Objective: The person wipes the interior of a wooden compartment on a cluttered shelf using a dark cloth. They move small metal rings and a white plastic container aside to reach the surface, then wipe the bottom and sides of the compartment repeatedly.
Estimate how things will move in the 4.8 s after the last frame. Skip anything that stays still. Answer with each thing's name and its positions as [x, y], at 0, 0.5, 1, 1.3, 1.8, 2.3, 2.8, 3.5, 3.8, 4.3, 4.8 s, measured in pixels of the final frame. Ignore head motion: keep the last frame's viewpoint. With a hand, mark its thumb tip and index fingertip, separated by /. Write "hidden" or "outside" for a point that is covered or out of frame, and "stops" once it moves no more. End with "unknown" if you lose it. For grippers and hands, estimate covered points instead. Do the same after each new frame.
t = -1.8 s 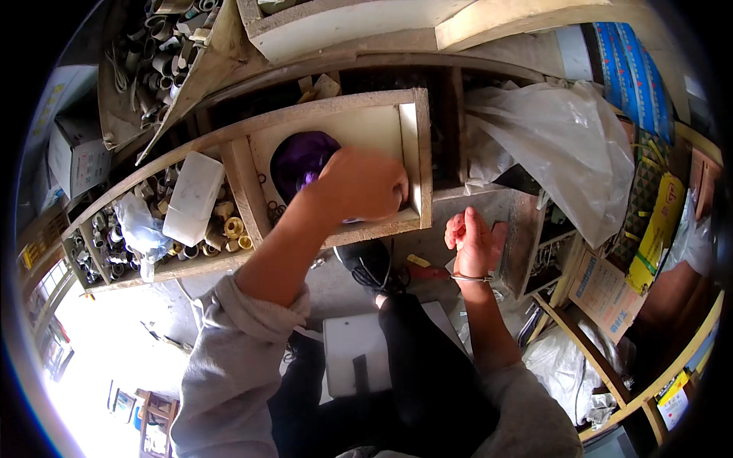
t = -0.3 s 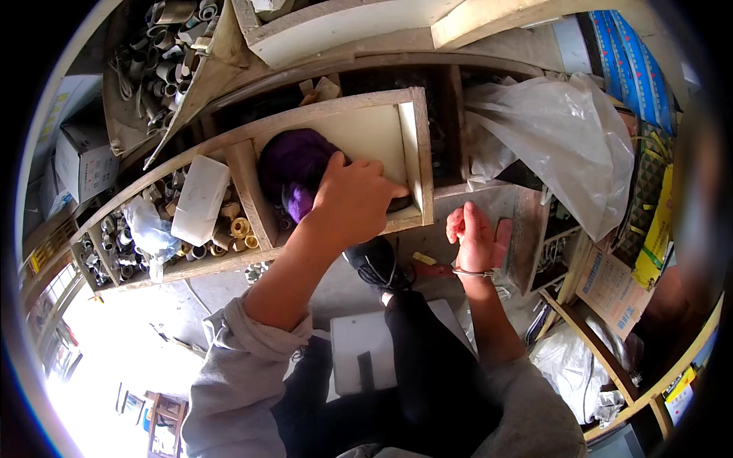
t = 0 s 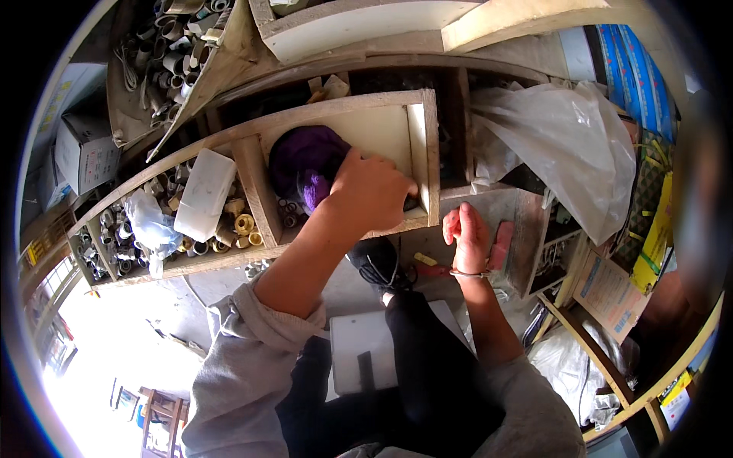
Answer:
purple and dark grey cloth: [309, 166] [342, 192] [316, 170] [310, 166] [312, 171] [314, 165] [310, 179] [298, 171] [310, 168] [298, 167] [302, 171]
left hand: [381, 207]/[406, 197] [400, 225]/[429, 213] [383, 201]/[403, 199] [382, 203]/[403, 201] [379, 205]/[403, 200] [346, 198]/[385, 192] [379, 203]/[407, 194] [371, 151]/[391, 119] [389, 157]/[409, 131] [371, 162]/[402, 134] [380, 156]/[405, 129]
right hand: [466, 205]/[451, 225] [489, 206]/[474, 225] [480, 203]/[465, 221] [464, 202]/[450, 221] [465, 201]/[452, 221] [477, 204]/[462, 220] [476, 205]/[462, 223] [467, 205]/[453, 225] [468, 206]/[455, 225] [450, 207]/[439, 224] [450, 208]/[441, 226]

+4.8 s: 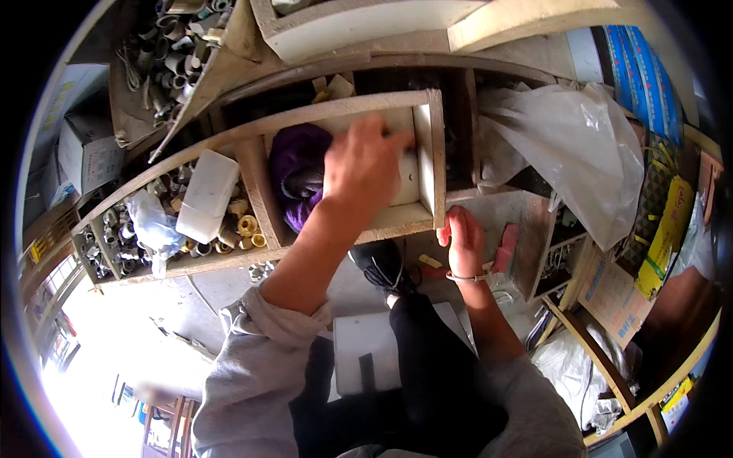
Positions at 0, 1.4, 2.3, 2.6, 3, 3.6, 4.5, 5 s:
purple and dark grey cloth: [304, 172] [316, 176] [367, 175] [362, 179] [334, 180] [341, 196] [502, 250] [530, 217]
left hand: [382, 157]/[407, 130] [392, 207]/[410, 190] [384, 174]/[387, 156] [391, 208]/[411, 173] [396, 198]/[405, 185] [406, 194]/[407, 188] [413, 246]/[429, 213] [408, 199]/[415, 198]
right hand: [454, 209]/[445, 228] [458, 160]/[454, 163] [497, 184]/[486, 202] [492, 188]/[481, 205] [476, 185]/[464, 197] [479, 177]/[467, 192] [528, 263]/[533, 222] [555, 238]/[526, 210]

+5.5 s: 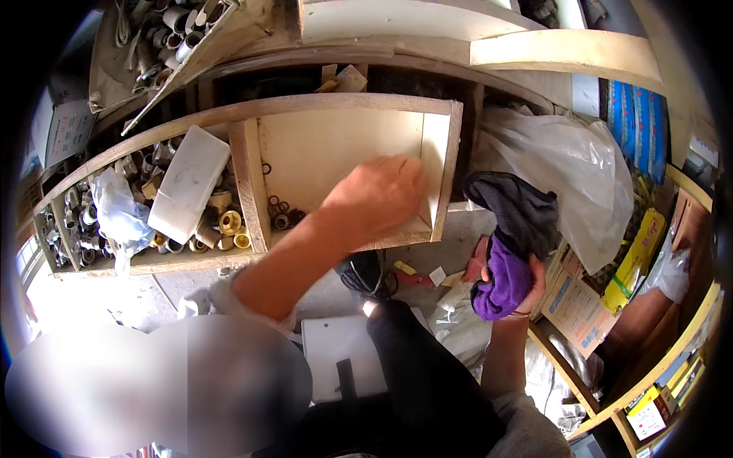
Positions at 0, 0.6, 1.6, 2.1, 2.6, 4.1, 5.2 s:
purple and dark grey cloth: [513, 238] [447, 227] [354, 163] [354, 164] [356, 175] [360, 170] [457, 203]
left hand: [412, 208]/[414, 198] [253, 235]/[255, 218] [254, 210]/[264, 193] [253, 208]/[264, 190] [252, 206]/[258, 189] [253, 205]/[260, 184] [268, 207]/[268, 183]
right hand: [539, 258]/[511, 231] [454, 255]/[481, 205] [291, 162]/[283, 135] [302, 163]/[290, 123] [308, 182]/[282, 159] [292, 160]/[278, 117] [401, 200]/[418, 196]

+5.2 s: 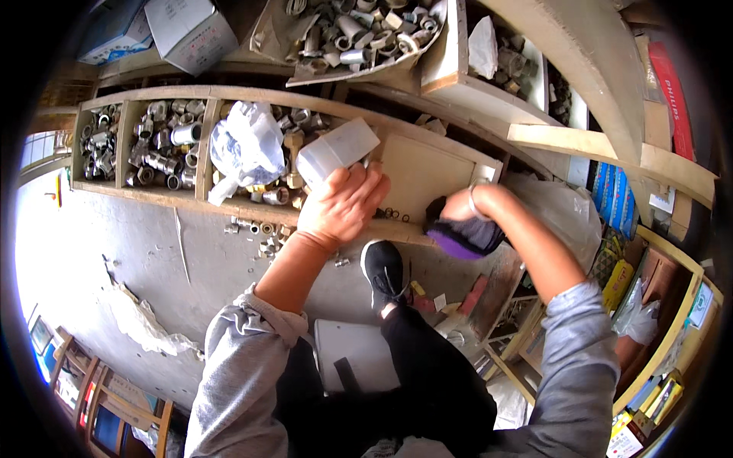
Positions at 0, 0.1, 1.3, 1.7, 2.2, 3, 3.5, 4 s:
purple and dark grey cloth: [463, 231] [457, 226] [463, 184] [456, 192] [475, 163] [420, 186] [423, 177] [419, 177]
right hand: [423, 223]/[433, 225] [433, 224]/[440, 228] [444, 224]/[441, 222] [445, 229]/[426, 225] [455, 197]/[456, 193] [408, 173]/[409, 155] [420, 177]/[412, 159] [381, 188]/[365, 177]

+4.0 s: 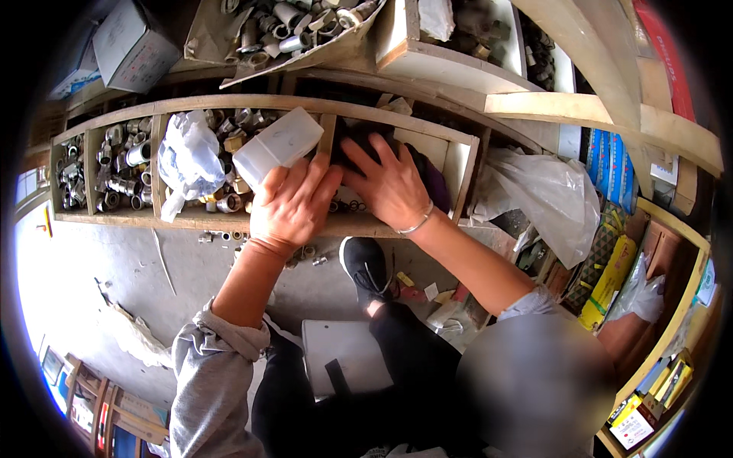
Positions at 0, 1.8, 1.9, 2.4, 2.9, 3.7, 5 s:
purple and dark grey cloth: [401, 163] [376, 242] [370, 253] [329, 336] [300, 355] [303, 346] [294, 343]
bunch of small dark metal rings: [347, 206] [347, 206] [347, 206] [332, 205] [353, 204] [401, 183] [406, 148]
left hand: [316, 191]/[330, 172] [333, 221]/[338, 186] [355, 271]/[338, 217] [323, 313]/[346, 302] [288, 333]/[315, 313] [297, 326]/[318, 311] [281, 323]/[311, 304]
right hand: [359, 178]/[341, 166] [398, 256]/[385, 222] [405, 280]/[375, 236] [336, 211]/[329, 201] [381, 201]/[373, 194] [413, 190]/[412, 189] [408, 162]/[401, 148]

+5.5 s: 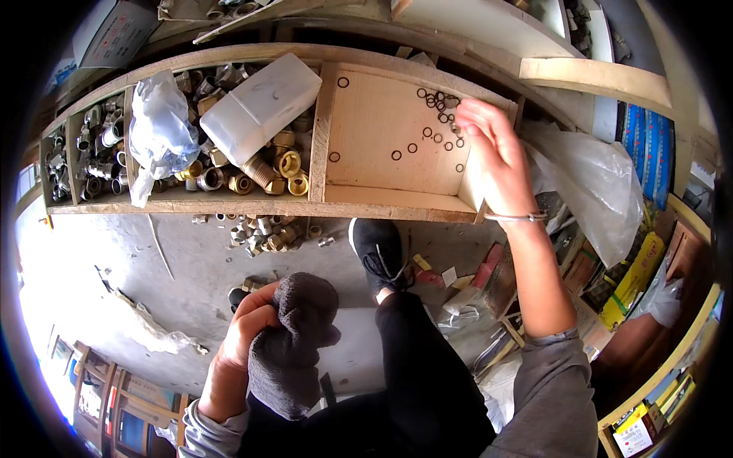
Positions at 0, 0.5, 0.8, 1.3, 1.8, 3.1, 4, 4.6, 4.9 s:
purple and dark grey cloth: [292, 343] [292, 341] [294, 338] [291, 336] [291, 337] [374, 191] [432, 215] [402, 208] [415, 208]
translucent white plastic container: [260, 109] [260, 109] [260, 109] [260, 109] [260, 109] [260, 109] [263, 95] stops
bunch of small dark metal rings: [442, 112] [443, 105] [446, 110] [445, 102] [468, 110] stops
left hand: [282, 323]/[313, 299] [283, 311]/[313, 296] [276, 314]/[313, 292] [276, 312]/[309, 290] [277, 309]/[309, 289] [307, 291]/[326, 277] [229, 145]/[221, 138] [234, 140]/[219, 134] [238, 139]/[225, 130]
right hand: [459, 123]/[457, 101] [432, 136]/[429, 114] [438, 148]/[426, 136] [445, 134]/[442, 116] [414, 119]/[422, 95] [371, 143]/[354, 112] [396, 203]/[373, 219] [389, 182]/[350, 177] [380, 181]/[341, 189]

